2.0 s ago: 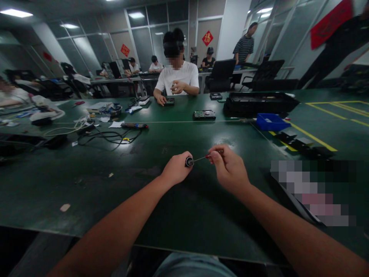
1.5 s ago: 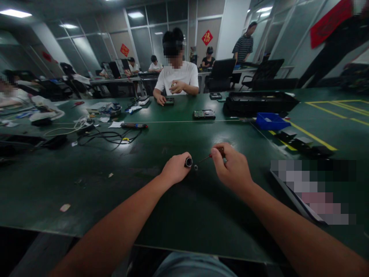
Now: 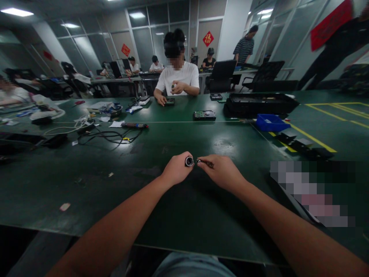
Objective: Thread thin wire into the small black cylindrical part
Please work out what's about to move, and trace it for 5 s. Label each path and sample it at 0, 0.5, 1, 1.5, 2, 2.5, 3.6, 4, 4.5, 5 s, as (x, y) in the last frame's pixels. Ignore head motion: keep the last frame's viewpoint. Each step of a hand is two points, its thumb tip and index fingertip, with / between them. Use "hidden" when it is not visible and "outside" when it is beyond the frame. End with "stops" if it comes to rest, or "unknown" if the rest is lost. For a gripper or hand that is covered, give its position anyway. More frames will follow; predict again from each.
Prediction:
thin red-handled screwdriver: (208, 163) (205, 166) (206, 162) (216, 152) (205, 155) (210, 159) (205, 162) (212, 153) (209, 155) (209, 159)
small round connector insert: (199, 160) (194, 165) (194, 167) (188, 158) stops
left hand: (193, 165)/(193, 163) (195, 169)/(198, 168) (197, 169)/(199, 167) (194, 161)/(191, 160) (194, 163)/(192, 161) stops
right hand: (200, 163)/(195, 162) (196, 167)/(195, 166) (197, 163)/(201, 161) (209, 153)/(208, 150) (212, 153)/(210, 146) (205, 158)/(216, 164) (206, 161)/(203, 157) (222, 146)/(216, 149) (215, 151)/(211, 150) (205, 156)/(214, 163)

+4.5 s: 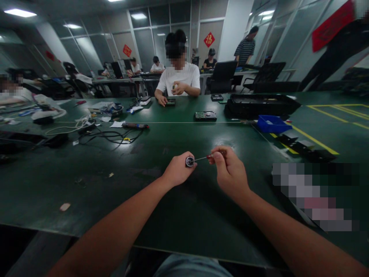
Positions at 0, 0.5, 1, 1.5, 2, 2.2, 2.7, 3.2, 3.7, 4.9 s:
right hand: (216, 153)/(212, 152) (206, 158)/(215, 164) (207, 162)/(204, 160) (212, 153)/(208, 154) (214, 153)/(211, 154) (215, 151)/(213, 152) (213, 151)/(212, 151) (203, 161)/(211, 165) (208, 159)/(206, 153) (206, 163)/(203, 161)

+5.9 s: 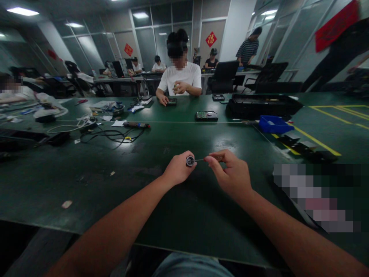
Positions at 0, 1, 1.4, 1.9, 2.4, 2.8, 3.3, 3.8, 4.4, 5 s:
right hand: (208, 158)/(210, 158) (226, 146)/(218, 151) (217, 152)/(213, 152) (208, 163)/(204, 159) (223, 145)/(215, 150) (217, 151)/(213, 151) (204, 160)/(214, 166) (204, 163)/(205, 161) (212, 155)/(209, 152) (216, 152)/(213, 151)

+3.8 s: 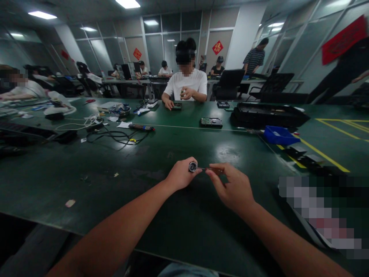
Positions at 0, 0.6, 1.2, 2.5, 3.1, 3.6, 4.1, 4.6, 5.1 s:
thin red-handled screwdriver: (209, 168) (212, 165) (215, 164) (220, 163) (215, 169) (213, 165) (219, 163) (217, 169) (212, 169)
right hand: (209, 172)/(210, 169) (217, 164)/(214, 160) (221, 161)/(218, 160) (228, 155)/(221, 158) (212, 168)/(217, 171) (218, 164)/(215, 161) (227, 158)/(222, 159) (213, 166)/(221, 174) (213, 171)/(210, 169)

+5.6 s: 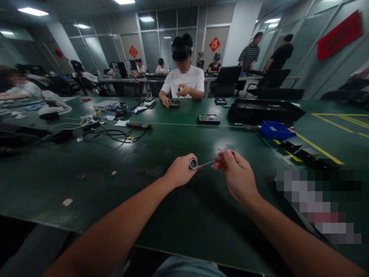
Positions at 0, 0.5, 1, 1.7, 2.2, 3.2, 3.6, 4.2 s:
right hand: (226, 150)/(218, 155) (215, 157)/(213, 156) (212, 163)/(208, 160) (226, 150)/(219, 153) (216, 156)/(213, 156) (225, 149)/(220, 153) (217, 153)/(213, 155) (215, 159)/(211, 161)

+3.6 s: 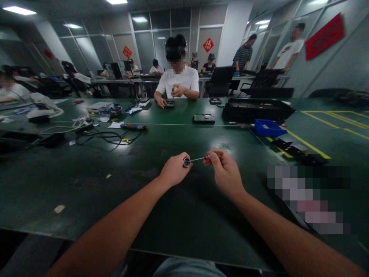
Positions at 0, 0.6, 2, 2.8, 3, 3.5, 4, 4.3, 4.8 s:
right hand: (211, 152)/(207, 154) (209, 158)/(205, 161) (205, 157)/(212, 165) (208, 158)/(205, 154) (216, 149)/(211, 151) (215, 150)/(211, 152) (209, 156)/(205, 156) (216, 153)/(212, 152) (211, 155)/(207, 156)

